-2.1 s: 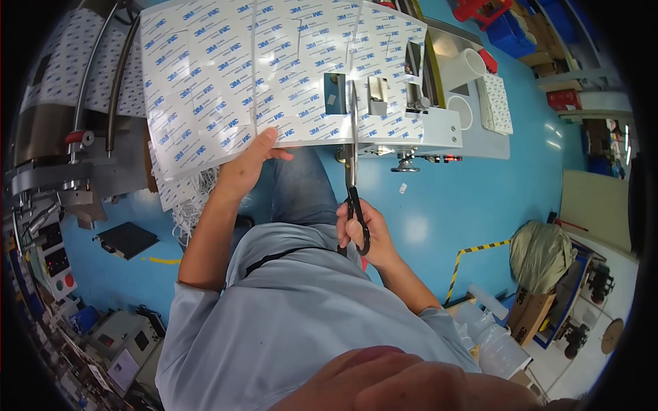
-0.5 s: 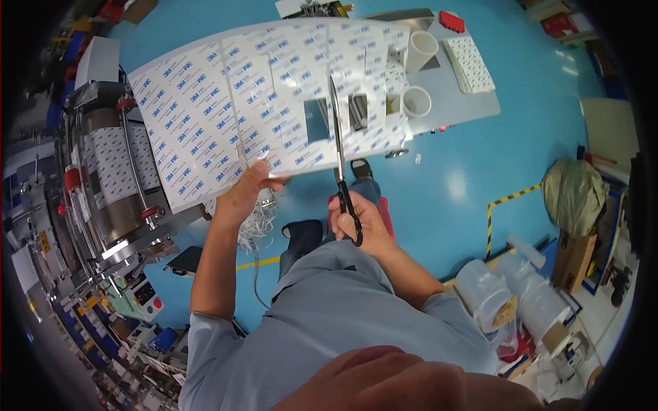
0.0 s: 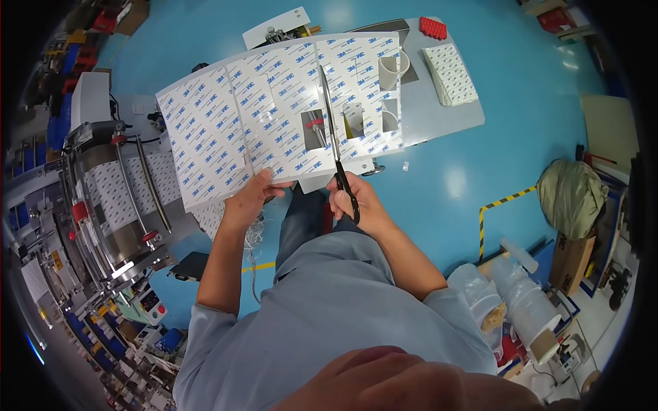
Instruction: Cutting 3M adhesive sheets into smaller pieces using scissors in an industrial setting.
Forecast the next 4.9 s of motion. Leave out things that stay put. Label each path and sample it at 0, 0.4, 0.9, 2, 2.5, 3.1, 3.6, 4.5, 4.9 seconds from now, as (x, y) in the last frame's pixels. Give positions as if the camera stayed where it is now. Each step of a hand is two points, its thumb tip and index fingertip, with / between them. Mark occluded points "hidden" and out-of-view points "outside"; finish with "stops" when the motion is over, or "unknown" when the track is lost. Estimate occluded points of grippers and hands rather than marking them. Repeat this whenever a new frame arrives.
large black-handled scissors: (337, 156) (316, 154) (309, 139) (329, 150) (343, 152) (376, 146) (382, 142) (408, 144) (476, 73)
large white 3M adhesive sheet: (262, 118) (253, 127) (244, 133) (280, 149) (280, 137) (295, 138) (306, 132) (310, 129) (311, 152)
3M sheet piece with several cutouts: hidden hidden hidden hidden hidden hidden hidden (380, 66) (370, 117)
left hand: (265, 170)/(270, 157) (255, 169)/(263, 160) (255, 170)/(259, 160) (256, 157)/(255, 152) (295, 96)/(304, 74) (301, 90)/(328, 69) (309, 89)/(338, 65) (315, 95)/(351, 63) (279, 109)/(329, 80)
right hand: (333, 194)/(329, 192) (312, 183)/(311, 185) (310, 163)/(314, 172) (332, 178)/(335, 176) (352, 183)/(351, 180) (397, 186)/(388, 177) (403, 187)/(396, 175) (428, 189)/(423, 174) (462, 111)/(462, 104)

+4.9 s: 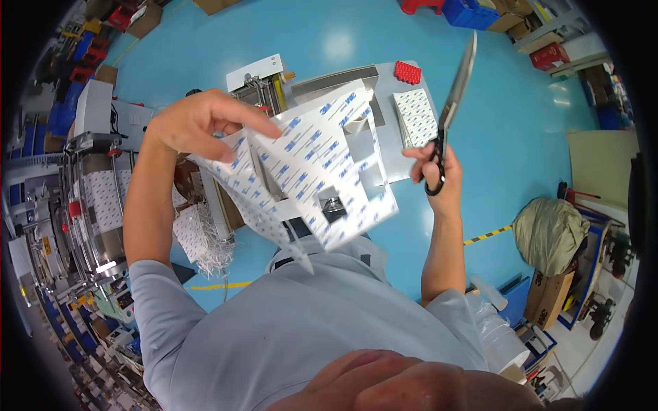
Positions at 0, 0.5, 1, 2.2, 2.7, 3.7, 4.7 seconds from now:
large black-handled scissors: (445, 121) (425, 91) (431, 97) (373, 86) (376, 94) (362, 116) (328, 92)
large white 3M adhesive sheet: (252, 200) (257, 198) (257, 197) (221, 182) (246, 145) (230, 190) (214, 202)
3M sheet piece with several cutouts: (324, 164) (318, 185) (323, 191) (329, 124) stops
left hand: (229, 158)/(275, 133) (217, 160)/(256, 134) (218, 162)/(258, 138) (189, 152)/(190, 142) (217, 117)/(221, 108) (185, 174)/(184, 170) (171, 194)/(169, 187)
right hand: (423, 161)/(426, 153) (378, 165)/(391, 142) (378, 185)/(395, 157) (359, 105)/(367, 105) (360, 125)/(370, 123) (356, 138)/(362, 135) (338, 113)/(337, 107)

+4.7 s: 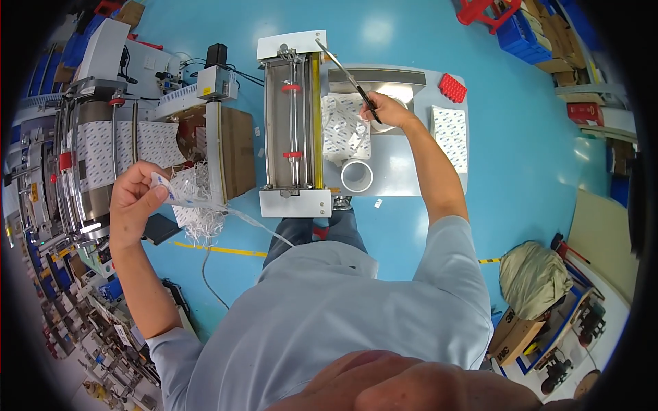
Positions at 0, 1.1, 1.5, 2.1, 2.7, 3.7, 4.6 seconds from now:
large black-handled scissors: (360, 90) (368, 84) (388, 84) (457, 106) (368, 218) (349, 204) (344, 197)
large white 3M adhesive sheet: (211, 206) (265, 171) (284, 146) (329, 121) (286, 80) (292, 91) (289, 92)
left hand: (164, 191)/(163, 181) (240, 139)/(241, 133) (231, 109)/(232, 90) (263, 150)/(269, 139) (225, 116)/(230, 102) (257, 138)/(244, 116) (253, 156)/(241, 125)
right hand: (364, 116)/(365, 109) (351, 130)/(361, 120) (344, 139)/(362, 129) (421, 127)/(426, 125) (361, 274)/(357, 239) (341, 260)/(342, 240) (336, 255)/(333, 232)

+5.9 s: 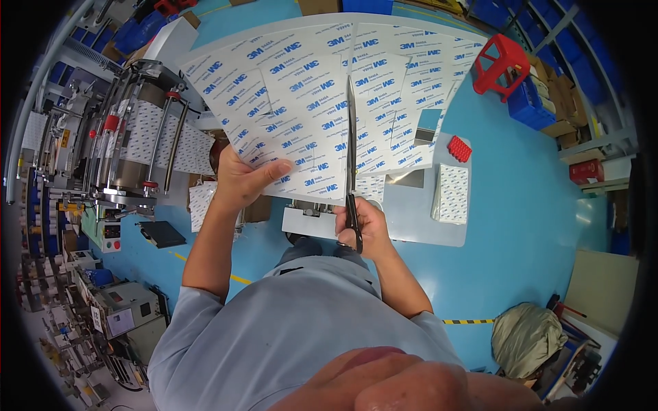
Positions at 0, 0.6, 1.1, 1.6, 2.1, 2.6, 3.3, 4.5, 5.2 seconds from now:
large black-handled scissors: (352, 185) (355, 178) (357, 177) (360, 175) (368, 176) (372, 178) (370, 187) (367, 169) (367, 172)
large white 3M adhesive sheet: (324, 111) (323, 109) (295, 128) (296, 126) (306, 126) (305, 125) (292, 123) (299, 144) (301, 159)
left hand: (287, 168)/(283, 139) (200, 112)/(190, 61) (290, 40)/(366, 20) (284, 49)/(353, 37) (293, 54)/(368, 45) (294, 49)/(366, 38) (279, 42)/(365, 29) (297, 78)/(364, 65) (299, 95)/(361, 79)
right hand: (333, 237)/(337, 213) (337, 236)/(341, 209) (343, 240)/(346, 215) (344, 245)/(349, 221) (357, 246)/(361, 218) (360, 250)/(368, 224) (363, 258)/(365, 226) (357, 251)/(354, 200) (363, 250)/(364, 188)

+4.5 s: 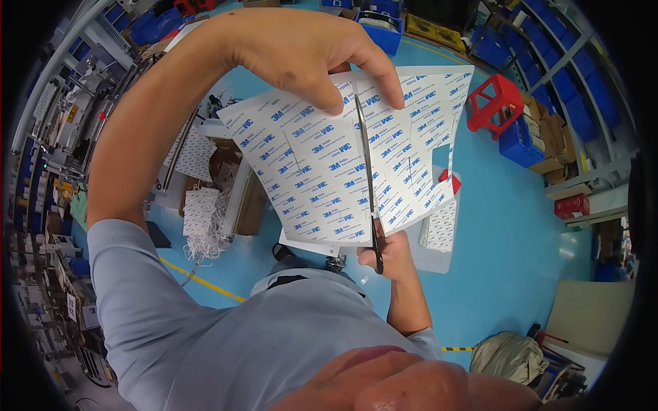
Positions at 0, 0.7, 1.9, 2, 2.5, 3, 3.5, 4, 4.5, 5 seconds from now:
large black-handled scissors: (371, 193) (373, 196) (399, 218) (424, 238) (425, 171) (430, 166) (432, 170) (437, 173) (340, 178) (243, 181)
large white 3M adhesive sheet: (324, 164) (321, 178) (301, 155) (291, 154) (304, 190) (368, 201) (388, 186) (367, 190) hidden hidden
3M sheet piece with one cutout: hidden hidden (432, 85) (400, 105) (364, 209) (380, 210) (388, 190) (367, 190) hidden hidden
left hand: (341, 110)/(392, 108) (336, 123)/(386, 117) (339, 89)/(400, 75) (327, 90)/(386, 81) (351, 154)/(374, 163) (388, 167)/(408, 157) (325, 133)/(326, 130) (215, 231)/(215, 229) (170, 213)/(171, 213) (175, 218)/(177, 218)
right hand: (357, 265)/(356, 220) (365, 263)/(367, 209) (394, 271)/(397, 249) (409, 262)/(414, 249) (398, 197)/(406, 190) (399, 195)/(413, 188) (407, 179)/(415, 182) (417, 181)/(421, 186) (323, 189)/(324, 193) (236, 185)/(239, 189)

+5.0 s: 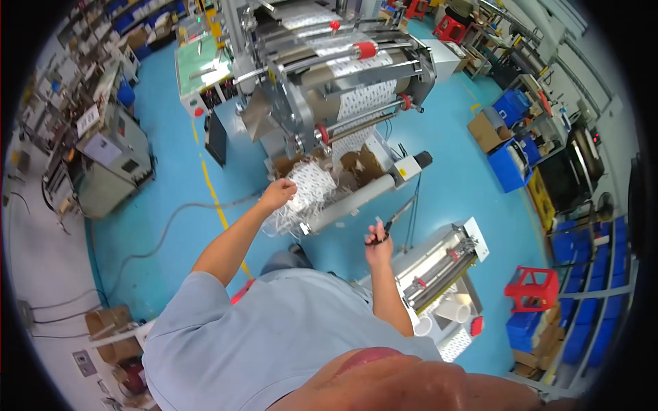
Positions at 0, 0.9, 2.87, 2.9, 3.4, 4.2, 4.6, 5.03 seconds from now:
large black-handled scissors: (389, 224) (385, 219) (405, 198) (404, 197) (399, 200) (380, 188) (375, 158) (399, 156)
long continuous 3M adhesive web: (352, 142) hidden (370, 166) (369, 164) (370, 164) (341, 158) (336, 158) (360, 153)
thin translucent scrap strip: hidden hidden (367, 174) (367, 174) (369, 166) (355, 153) (369, 172) (352, 176)
left hand: (297, 187)/(296, 186) (344, 165)/(341, 163) (281, 193)/(281, 189) (298, 193)/(298, 188) (365, 170)/(361, 172) (359, 157)/(360, 164) (373, 173)/(369, 179) (356, 176)/(352, 177)
right hand: (382, 223)/(378, 225) (373, 224)/(371, 228) (386, 197)/(392, 199) (386, 197)/(392, 200) (382, 197)/(387, 201) (367, 183)/(366, 187) (359, 162)/(364, 163) (385, 163)/(390, 166)

